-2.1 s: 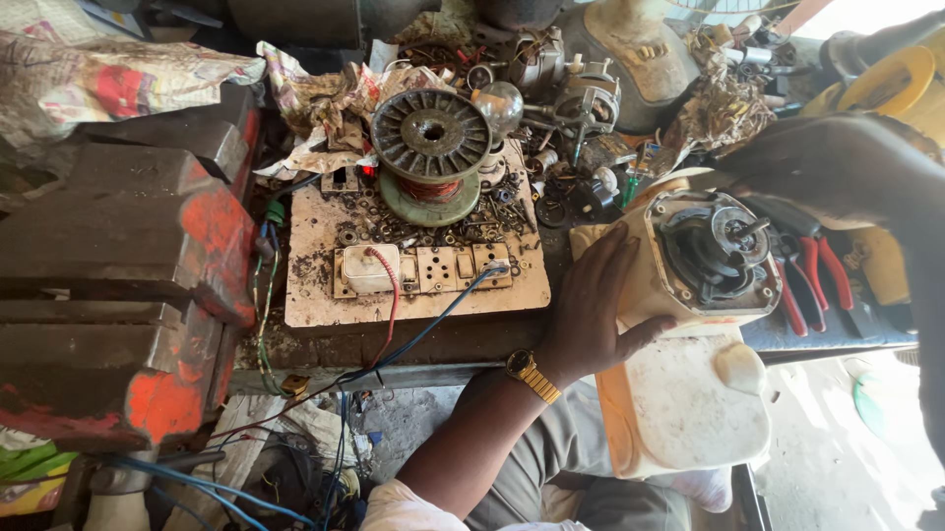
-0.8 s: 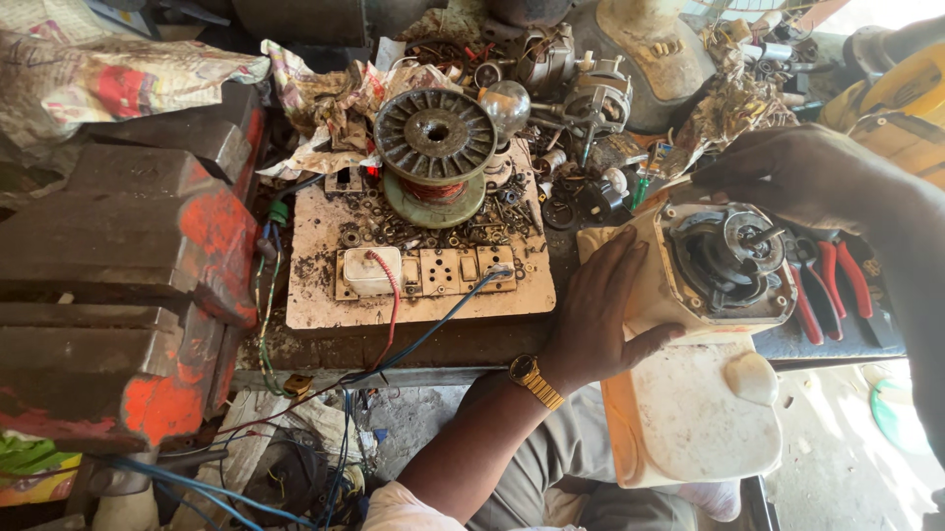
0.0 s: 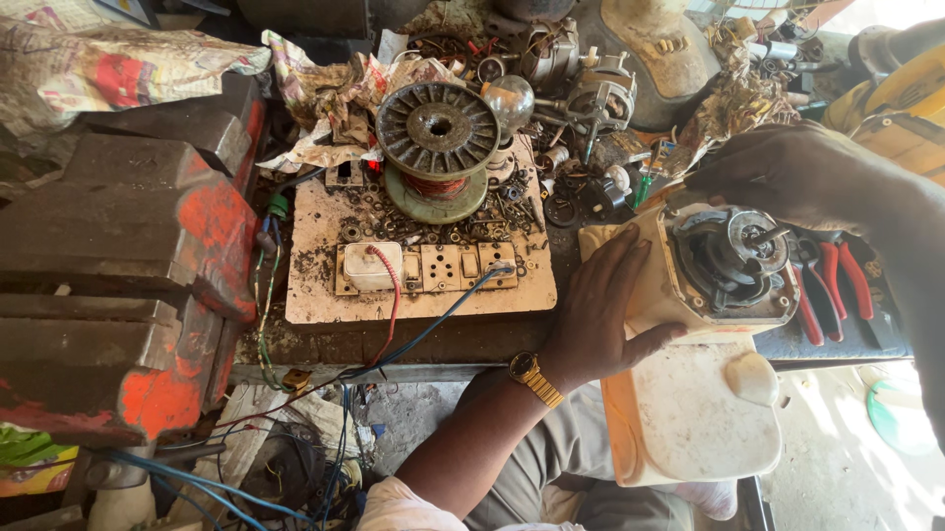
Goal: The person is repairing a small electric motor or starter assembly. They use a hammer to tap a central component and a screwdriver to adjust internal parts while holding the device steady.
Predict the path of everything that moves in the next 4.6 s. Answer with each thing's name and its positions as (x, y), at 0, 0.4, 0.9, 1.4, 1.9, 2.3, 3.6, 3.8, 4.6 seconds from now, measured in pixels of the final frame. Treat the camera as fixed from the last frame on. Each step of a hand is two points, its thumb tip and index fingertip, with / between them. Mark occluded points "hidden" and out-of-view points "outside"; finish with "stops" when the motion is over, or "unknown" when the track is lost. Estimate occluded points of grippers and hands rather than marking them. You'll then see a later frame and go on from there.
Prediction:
cream mixer-juicer body with exposed motor: (701, 333) (701, 333) (700, 331) (693, 329) (691, 340) (684, 342) (669, 339) (666, 343) (715, 374)
small flat metal blade: (673, 186) (679, 182) (691, 239) (705, 308) (690, 308) (683, 303) hidden hidden (737, 283)
left hand: (680, 335)/(641, 243) (680, 335)/(642, 243) (680, 334)/(641, 241) (681, 336)/(639, 242) (678, 338)/(638, 246) (678, 340)/(638, 247) (668, 337)/(630, 248) (664, 338)/(635, 250) (671, 359)/(638, 261)
right hand: (716, 194)/(692, 182) (718, 189)/(698, 174) (709, 192)/(686, 182) (736, 335)/(714, 298) (721, 335)/(698, 303) (715, 342)/(697, 301) (691, 299)/(680, 265) (680, 295)/(678, 266) (729, 306)/(722, 282)

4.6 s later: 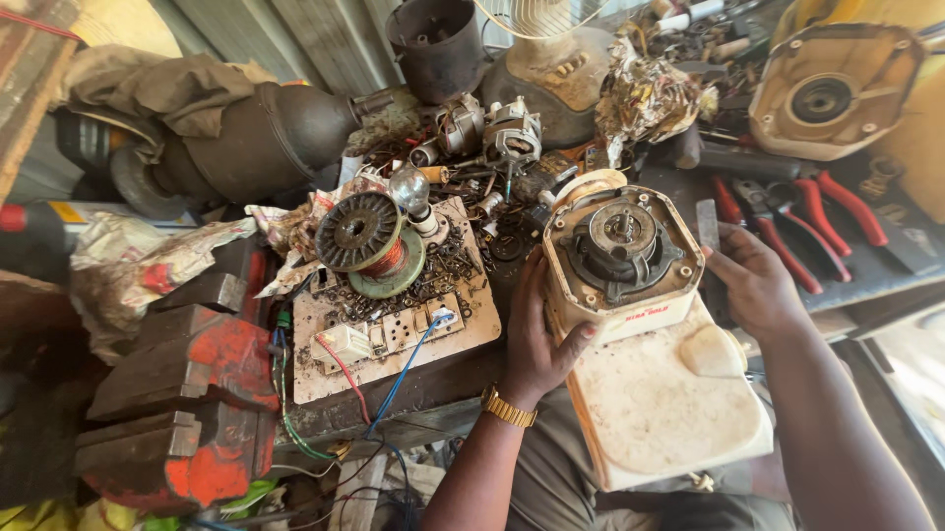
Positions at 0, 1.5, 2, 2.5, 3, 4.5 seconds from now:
cream mixer-juicer body with exposed motor: (647, 327) (636, 336) (635, 341) (632, 338) (634, 339) (625, 322)
right hand: (706, 250)/(695, 230) (710, 250)/(699, 239) (711, 253)/(701, 240) (715, 246)/(707, 230) (689, 248)/(692, 224) (680, 258)/(684, 245)

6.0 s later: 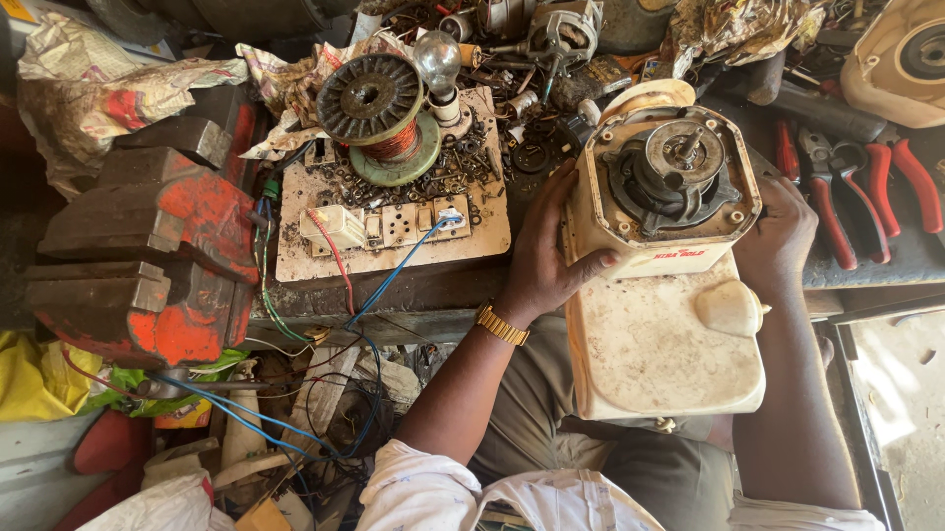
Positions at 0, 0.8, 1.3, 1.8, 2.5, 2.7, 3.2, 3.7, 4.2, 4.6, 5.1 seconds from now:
cream mixer-juicer body with exposed motor: (667, 261) (665, 258) (665, 258) (666, 258) (664, 259) (665, 257) (665, 259) (674, 261) (683, 262) stops
left hand: (616, 260)/(573, 167) (614, 259)/(572, 167) (614, 259)/(571, 165) (613, 260)/(572, 166) (612, 259)/(571, 166) (613, 259)/(572, 165) (615, 259)/(573, 166) (607, 233)/(567, 145) (734, 159)/(707, 96) (726, 161)/(692, 102) (726, 148)/(684, 87)

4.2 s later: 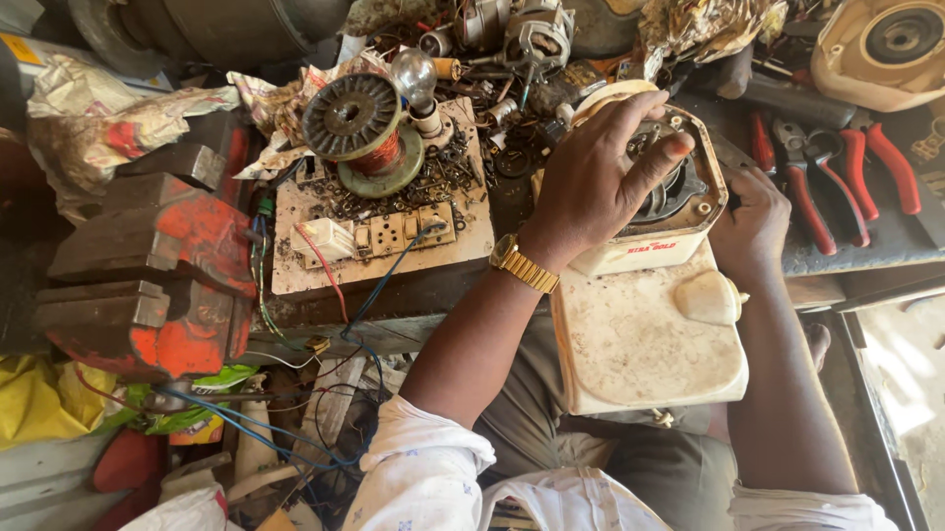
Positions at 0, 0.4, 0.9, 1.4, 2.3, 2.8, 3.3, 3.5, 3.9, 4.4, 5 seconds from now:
cream mixer-juicer body with exposed motor: (647, 255) (649, 255) (653, 256) (654, 259) (646, 275) (641, 277) stops
left hand: (677, 153)/(658, 95) (673, 155)/(647, 102) (671, 143)/(636, 89) (660, 140)/(640, 108) (659, 140)/(641, 125) (651, 140)/(647, 121) (645, 138)/(643, 121) (643, 140)/(643, 121) stops
right hand: (708, 188)/(713, 177) (708, 191)/(708, 171) (713, 192)/(710, 172) (713, 191)/(709, 170) (659, 185)/(697, 138) (636, 214)/(689, 152) (638, 215)/(702, 154) (638, 215)/(695, 152) (637, 216)/(688, 162) stops

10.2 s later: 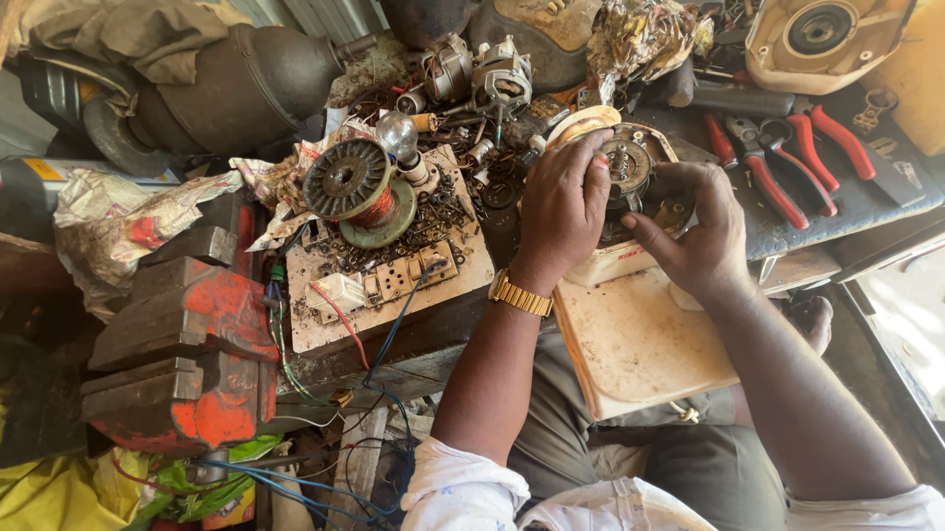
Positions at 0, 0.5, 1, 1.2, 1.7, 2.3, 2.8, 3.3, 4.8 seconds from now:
right hand: (624, 221)/(662, 167) (625, 219)/(671, 157) (629, 224)/(663, 166) (624, 222)/(658, 175) (628, 221)/(673, 161) (627, 224)/(661, 162) (625, 222)/(661, 162) (629, 222)/(662, 169) (870, 189)/(882, 177)

